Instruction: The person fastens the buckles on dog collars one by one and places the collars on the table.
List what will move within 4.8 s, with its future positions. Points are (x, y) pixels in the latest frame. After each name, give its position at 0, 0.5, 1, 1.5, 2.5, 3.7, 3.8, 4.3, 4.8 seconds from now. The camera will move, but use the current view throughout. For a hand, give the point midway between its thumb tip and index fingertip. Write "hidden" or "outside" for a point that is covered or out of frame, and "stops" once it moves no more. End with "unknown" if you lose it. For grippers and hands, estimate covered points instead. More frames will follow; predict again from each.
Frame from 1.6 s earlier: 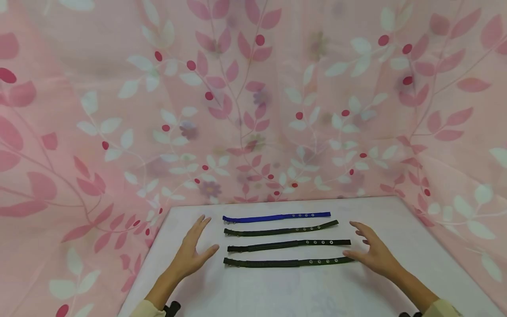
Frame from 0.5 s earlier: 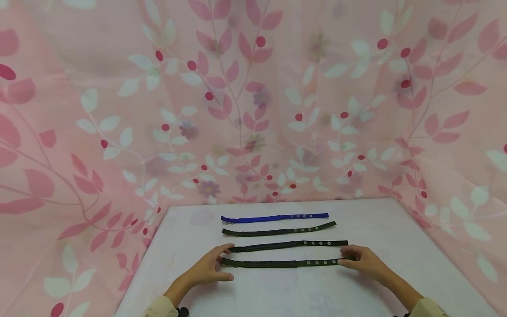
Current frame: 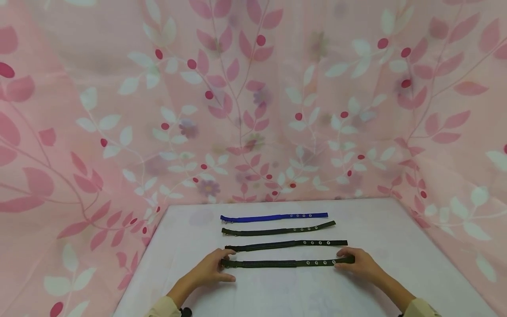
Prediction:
dark green dog collar: (285, 264) (285, 265) (285, 254) (285, 249) (285, 265) (282, 260) (282, 259) (280, 261) (279, 266)
left hand: (234, 269) (231, 272) (232, 259) (228, 238) (237, 230) (250, 215) (252, 214) (261, 217) (271, 224)
right hand: (335, 263) (335, 264) (338, 247) (335, 234) (312, 232) (291, 228) (288, 228) (280, 228) (275, 228)

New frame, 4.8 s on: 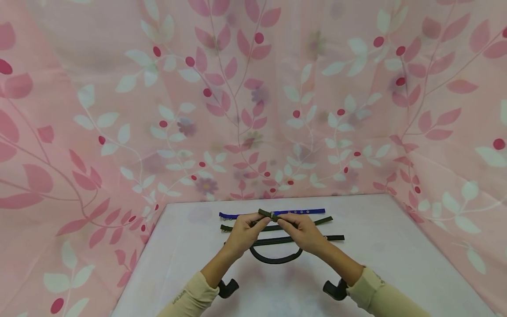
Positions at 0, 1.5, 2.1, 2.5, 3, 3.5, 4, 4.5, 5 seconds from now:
dark green dog collar: (278, 261) (279, 264) (278, 264) (276, 262) (276, 259) (283, 260) (288, 259) (287, 260) (284, 257)
left hand: (270, 220) (273, 224) (270, 218) (264, 214) (264, 214) (254, 206) (242, 199) (262, 220) (280, 235)
right hand: (274, 224) (272, 224) (271, 226) (273, 227) (274, 228) (277, 234) (279, 236) (282, 232) (286, 229)

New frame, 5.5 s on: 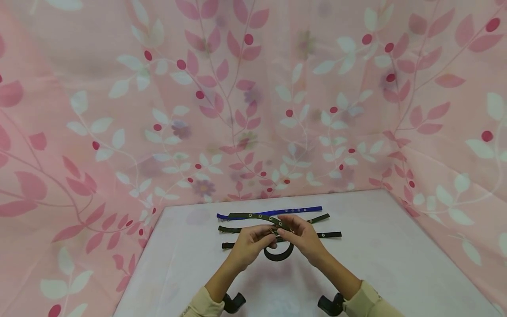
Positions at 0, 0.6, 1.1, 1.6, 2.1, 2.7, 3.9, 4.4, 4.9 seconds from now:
dark green dog collar: (280, 257) (278, 258) (271, 261) (263, 255) (258, 248) (257, 250) (257, 261) (261, 265) (263, 268)
left hand: (277, 235) (276, 239) (270, 236) (263, 228) (256, 223) (257, 225) (265, 233) (268, 232) (267, 229)
right hand: (277, 226) (279, 229) (290, 211) (292, 209) (283, 225) (275, 235) (270, 240) (268, 235) (267, 235)

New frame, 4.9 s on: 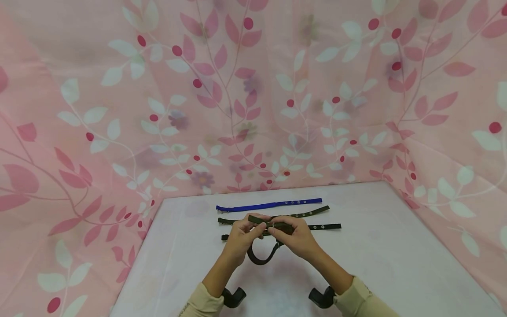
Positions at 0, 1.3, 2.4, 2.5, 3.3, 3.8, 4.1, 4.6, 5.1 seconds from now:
dark green dog collar: (263, 262) (263, 248) (270, 263) (271, 262) (273, 258) (275, 257) (276, 252) (270, 253) (267, 257)
left hand: (267, 223) (263, 220) (234, 204) (232, 203) (230, 203) (244, 211) (262, 227) (268, 230) (265, 232)
right hand: (267, 229) (266, 229) (266, 236) (266, 237) (268, 234) (272, 231) (276, 224) stops

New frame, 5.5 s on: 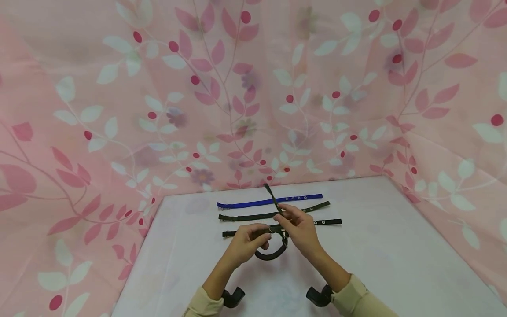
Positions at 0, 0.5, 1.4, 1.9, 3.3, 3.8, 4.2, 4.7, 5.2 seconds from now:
dark green dog collar: (271, 256) (269, 257) (263, 248) (260, 240) (258, 249) (258, 251) (259, 254) (262, 259) (264, 259)
left hand: (270, 235) (269, 233) (262, 229) (257, 225) (258, 237) (258, 237) (262, 237) (262, 233) (265, 231)
right hand: (275, 212) (283, 207) (279, 219) (276, 224) (271, 242) (267, 240) (265, 238) (266, 233) (265, 233)

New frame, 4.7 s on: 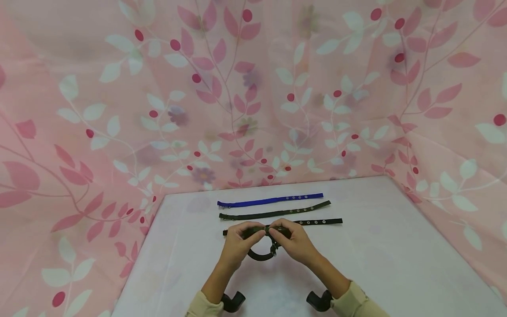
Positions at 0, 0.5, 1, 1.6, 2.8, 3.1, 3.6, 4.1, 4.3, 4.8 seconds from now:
dark green dog collar: (263, 257) (265, 258) (264, 257) (266, 251) (273, 248) (273, 251) (272, 255) (254, 252) (248, 253) (234, 252)
left hand: (263, 231) (265, 230) (262, 230) (256, 223) (240, 220) (252, 229) (260, 230) (244, 229) (238, 234) (227, 243)
right hand: (267, 232) (266, 232) (265, 234) (269, 230) (273, 226) (273, 226) (273, 223) (258, 239) (251, 238) (238, 240)

